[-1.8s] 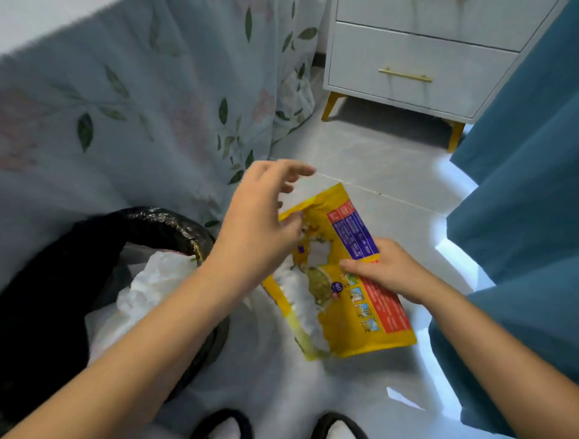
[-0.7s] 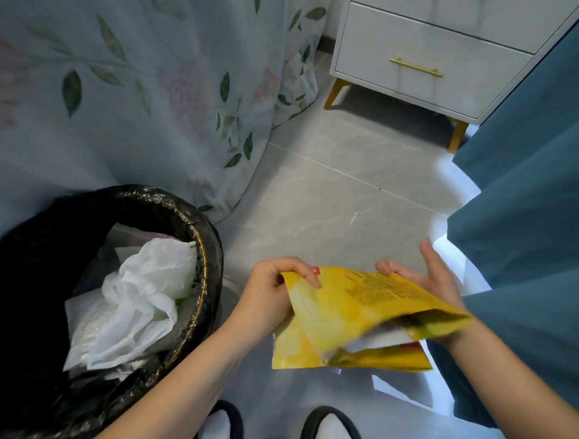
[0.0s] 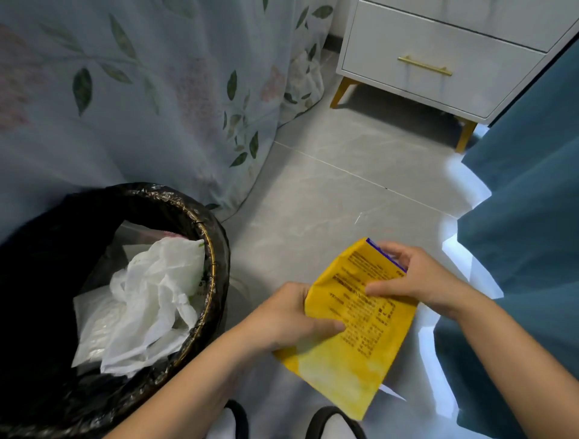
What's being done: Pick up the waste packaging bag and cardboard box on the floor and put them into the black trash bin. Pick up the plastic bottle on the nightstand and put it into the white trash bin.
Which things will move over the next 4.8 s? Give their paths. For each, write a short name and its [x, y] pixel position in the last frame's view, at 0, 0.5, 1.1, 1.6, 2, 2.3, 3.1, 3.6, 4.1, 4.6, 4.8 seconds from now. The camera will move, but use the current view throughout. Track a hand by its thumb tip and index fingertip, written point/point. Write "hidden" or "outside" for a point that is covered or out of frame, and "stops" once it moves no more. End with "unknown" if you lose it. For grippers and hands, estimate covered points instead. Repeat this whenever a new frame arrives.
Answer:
large yellow printed snack bag: [355, 321] [342, 284] [344, 290] [318, 247] [90, 260] [82, 295] [114, 339] [51, 296] stops
left hand: [342, 327]/[343, 312] [327, 275]/[327, 269] [323, 278]/[314, 260] [275, 245]/[265, 215] [158, 369]/[151, 359] [160, 412]/[153, 389] [155, 430]/[155, 392] [147, 421]/[149, 370] [263, 184]/[264, 176] outside outside
right hand: [362, 289]/[355, 256] [361, 290]/[345, 258] [353, 270]/[353, 240] [334, 248]/[339, 220] [106, 252]/[78, 229] [75, 272]/[49, 274] [84, 336]/[111, 312] [150, 300]/[125, 263] [320, 207]/[330, 198] outside outside

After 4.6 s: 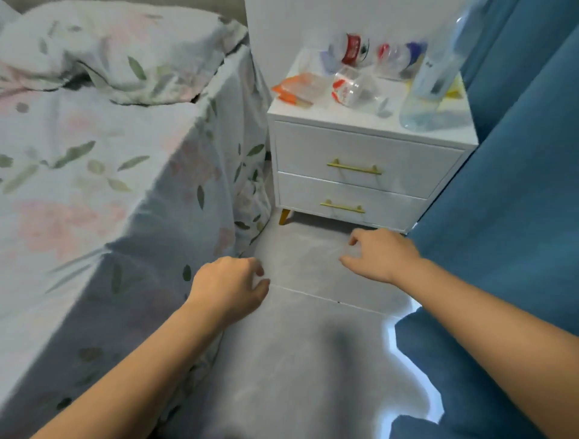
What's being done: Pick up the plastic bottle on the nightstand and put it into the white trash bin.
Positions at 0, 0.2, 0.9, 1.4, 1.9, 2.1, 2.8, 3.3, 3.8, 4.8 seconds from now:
clear bottle with white cap and red-white label: [355, 90] [355, 90] [355, 90] [326, 77] outside outside hidden hidden hidden outside
tall pale blue bottle with light blue cap: [441, 71] [441, 71] [441, 71] [438, 70] [399, 24] [348, 23] outside outside outside outside
left hand: [268, 273]/[263, 267] [310, 147]/[300, 139] [385, 54]/[385, 38] [355, 90]/[368, 88] outside outside unknown
right hand: [340, 253]/[347, 238] [379, 141]/[381, 125] outside [451, 13]/[449, 5] outside outside unknown

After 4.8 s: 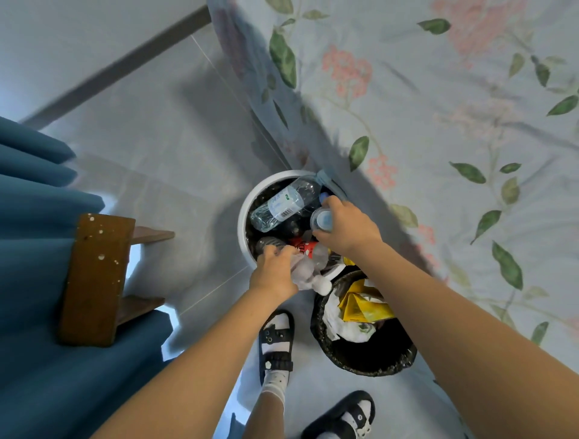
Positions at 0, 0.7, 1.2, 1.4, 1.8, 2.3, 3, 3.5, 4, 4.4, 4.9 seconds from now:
tall pale blue bottle with light blue cap: [323, 220] [317, 232] stops
clear bottle with red cap and red label: outside outside outside outside outside outside outside outside [461, 322] [271, 259] [265, 210]
small clear bottle with blue cap and blue label: outside outside outside outside outside outside outside outside [569, 356] [381, 273] [323, 184]
left hand: [294, 286]/[297, 253] [329, 282]/[329, 271] outside outside outside outside outside outside [452, 329]/[429, 284] [288, 261]/[256, 247] [283, 222]/[258, 203]
right hand: [316, 227]/[325, 203] [397, 284]/[398, 276] outside outside outside outside outside outside [574, 344]/outside [374, 255]/[386, 257] [311, 184]/[345, 158]

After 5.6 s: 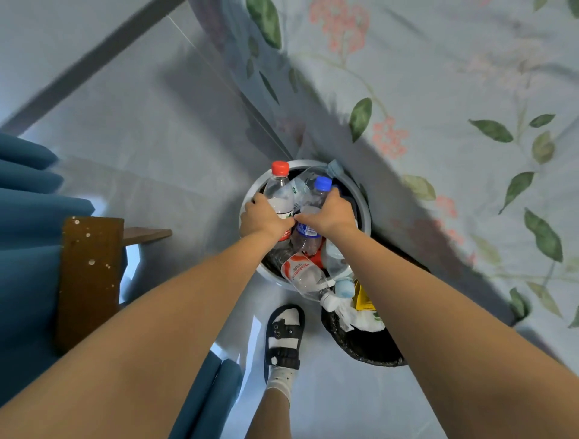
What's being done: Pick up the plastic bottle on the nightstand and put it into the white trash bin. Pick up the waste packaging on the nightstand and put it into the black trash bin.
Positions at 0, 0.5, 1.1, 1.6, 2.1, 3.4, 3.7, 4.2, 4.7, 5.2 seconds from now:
clear bottle with red cap and red label: [280, 201] [269, 217] [264, 221] stops
orange and clear wrapper: outside outside outside outside outside outside outside [376, 320] [392, 303] [391, 317]
small white packaging tray: outside outside outside outside outside outside outside [446, 365] [434, 345] [378, 295]
left hand: [295, 218]/[263, 200] [284, 244]/[256, 220] outside outside outside outside outside [395, 345]/[385, 330] [395, 324]/[387, 309] [380, 329]/[374, 322]
right hand: [296, 216]/[323, 197] [353, 229]/[363, 219] outside outside outside outside outside [457, 381]/[475, 363] [439, 352]/[458, 342] [375, 313]/[383, 304]

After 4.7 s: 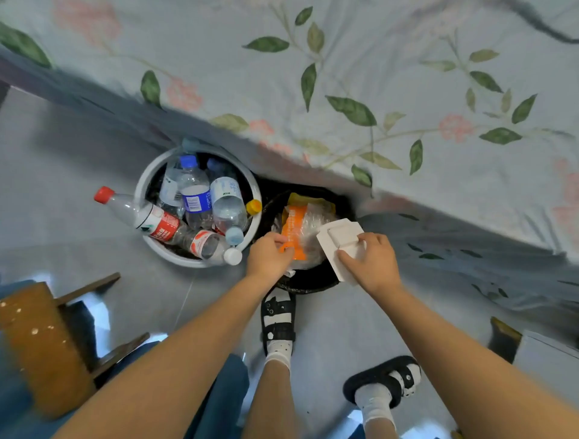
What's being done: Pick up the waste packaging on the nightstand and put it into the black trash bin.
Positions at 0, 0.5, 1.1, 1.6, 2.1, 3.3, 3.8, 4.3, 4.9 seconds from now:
orange and clear wrapper: [303, 232] [312, 245] [312, 245] [312, 245] [312, 245] [312, 245] [312, 245] [312, 245] hidden
small white packaging tray: [343, 247] [299, 233] [304, 236] stops
blue cartoon snack packet: outside outside outside outside outside outside outside outside [305, 237]
clear plastic bag: outside outside outside outside outside outside outside outside [325, 264]
left hand: [292, 246]/[286, 238] [286, 257]/[284, 255] [314, 281]/[311, 276] outside outside outside outside outside [279, 278]/[278, 272]
right hand: [340, 250]/[359, 235] [299, 248]/[305, 237] [352, 263]/[349, 250] outside outside outside outside outside [331, 263]/[332, 257]

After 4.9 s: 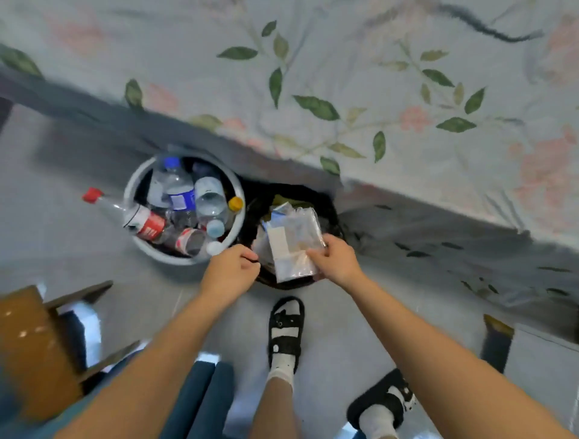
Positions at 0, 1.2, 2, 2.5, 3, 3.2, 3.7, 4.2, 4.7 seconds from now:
blue cartoon snack packet: [282, 226] [268, 230] hidden hidden hidden hidden hidden hidden hidden
clear plastic bag: [295, 243] [278, 232] [316, 254] [316, 254] [316, 254] [316, 254] [316, 254] [316, 254] hidden
yellow WAITU pouch: outside outside outside outside outside outside outside outside [384, 264]
left hand: [256, 264]/[257, 259] [280, 249]/[280, 245] outside outside outside outside outside outside [368, 263]/[370, 253]
right hand: [308, 250]/[310, 245] [282, 243]/[299, 231] outside outside outside outside outside outside [401, 263]/[403, 247]

